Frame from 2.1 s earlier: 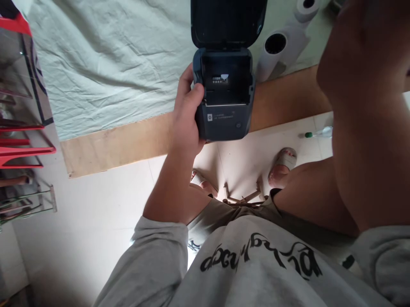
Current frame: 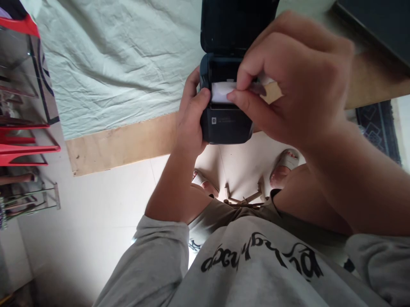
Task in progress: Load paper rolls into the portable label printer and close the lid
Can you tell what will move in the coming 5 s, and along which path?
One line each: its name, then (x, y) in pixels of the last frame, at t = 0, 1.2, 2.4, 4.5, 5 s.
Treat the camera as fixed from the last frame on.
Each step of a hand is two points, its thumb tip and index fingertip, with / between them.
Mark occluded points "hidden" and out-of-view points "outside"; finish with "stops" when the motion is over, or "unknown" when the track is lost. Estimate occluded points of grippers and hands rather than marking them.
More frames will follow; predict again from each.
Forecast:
thick paper roll with narrow core: (227, 91) (230, 123) (228, 119) (231, 95) (271, 59)
left hand: (204, 85)/(210, 68) (218, 100)/(211, 71) (213, 88)/(212, 74) (187, 79)/(224, 73) (196, 78)/(219, 78)

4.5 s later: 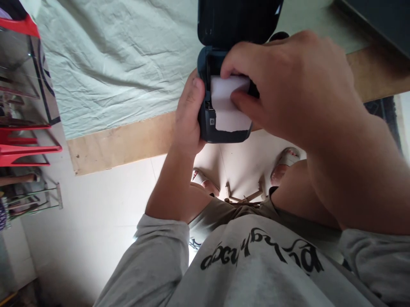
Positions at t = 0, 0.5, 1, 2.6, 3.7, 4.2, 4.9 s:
thin paper roll with wide black core: (279, 37) (279, 37) (279, 37) (272, 70) (255, 46) (226, 89) (230, 95)
thick paper roll with narrow core: (230, 92) (271, 56) (314, 18) (310, 23) stops
left hand: (186, 76)/(223, 70) (195, 75)/(218, 75) (195, 72)/(229, 73) (195, 71)/(217, 78) unknown

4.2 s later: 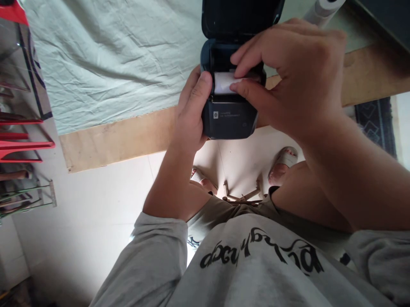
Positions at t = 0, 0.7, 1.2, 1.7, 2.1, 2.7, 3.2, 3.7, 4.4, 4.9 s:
thin paper roll with wide black core: (229, 83) (234, 88) (237, 108) (228, 114) (229, 109) (226, 109) (227, 110) (228, 108) (228, 107) (230, 103)
left hand: (206, 65)/(232, 61) (232, 98)/(214, 46) (229, 99)/(219, 45) (217, 78)/(220, 67) (193, 64)/(214, 33) (189, 66)/(215, 71) (192, 67)/(221, 67) (197, 66)/(218, 73) (197, 79)/(210, 67) (192, 65)/(213, 62)
right hand: (238, 89)/(241, 72) (281, 59)/(282, 23) (266, 71)/(258, 22) (241, 98)/(242, 31) (244, 92)/(244, 31) (241, 97)/(241, 34) (241, 96)/(243, 32) (241, 107)/(248, 36) (237, 96)/(249, 38) (246, 93)/outside

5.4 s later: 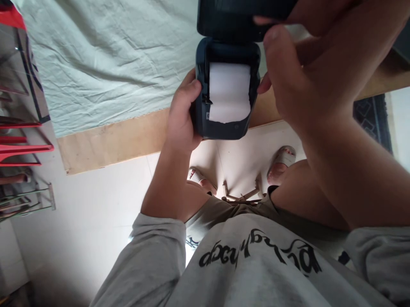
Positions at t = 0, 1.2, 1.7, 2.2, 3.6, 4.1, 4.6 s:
thin paper roll with wide black core: (229, 84) hidden (287, 26) (275, 38) (266, 54) stops
thick paper roll with narrow core: hidden hidden hidden hidden (311, 17) (292, 27) (261, 45)
left hand: (198, 69)/(216, 75) (194, 71)/(210, 74) (191, 71)/(205, 72) (192, 73)/(207, 72) (195, 72)/(207, 72) (193, 71)/(208, 75) (194, 71)/(209, 75)

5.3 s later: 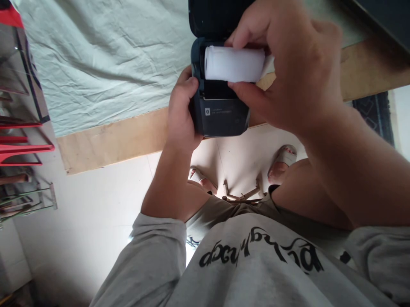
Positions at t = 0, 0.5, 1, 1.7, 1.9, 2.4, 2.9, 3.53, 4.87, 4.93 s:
thick paper roll with narrow core: (235, 64) (221, 89) (226, 90) (225, 113) (225, 113) (227, 115) (226, 111) (220, 114) (229, 83) (229, 83)
left hand: (193, 68)/(208, 70) (201, 72)/(212, 76) (223, 99)/(209, 54) (213, 78)/(209, 64) (216, 78)/(213, 67) (218, 76)/(211, 67) (184, 65)/(204, 41) (179, 55)/(207, 71) (199, 71)/(217, 70) (199, 72)/(219, 72)
right hand: (242, 85)/(238, 47) (230, 106)/(230, 96) (273, 61)/outside (235, 91)/(233, 48) (233, 96)/(233, 49) (240, 97)/(235, 53) (238, 95)/(234, 49) (229, 118)/(225, 46) (265, 57)/(259, 44) (257, 67)/(254, 50)

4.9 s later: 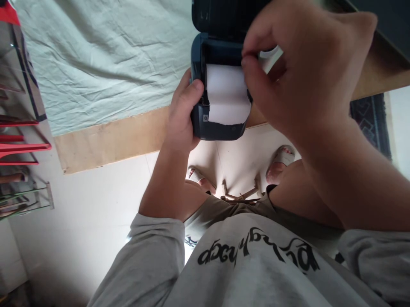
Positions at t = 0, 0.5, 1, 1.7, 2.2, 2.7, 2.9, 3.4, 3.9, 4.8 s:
thin paper roll with wide black core: (272, 58) (272, 58) (272, 58) (266, 50) (266, 56) (267, 57) (269, 55) (284, 23) (229, 60) (229, 108)
thick paper roll with narrow core: (227, 84) (232, 85) outside outside stops
left hand: (197, 72)/(217, 72) (197, 69)/(220, 75) (185, 70)/(201, 65) (191, 65)/(204, 67) (189, 65)/(203, 66) (193, 66)/(204, 66) (193, 66)/(203, 66) (189, 68)/(203, 67) (203, 77)/(213, 64) (218, 109)/(200, 51)
right hand: (254, 68)/(252, 51) (243, 99)/(232, 73) (311, 27)/outside (262, 76)/(258, 34) (263, 75)/(257, 43) (269, 82)/(259, 39) (274, 76)/(259, 31) (275, 58)/outside (246, 76)/(237, 65) unknown

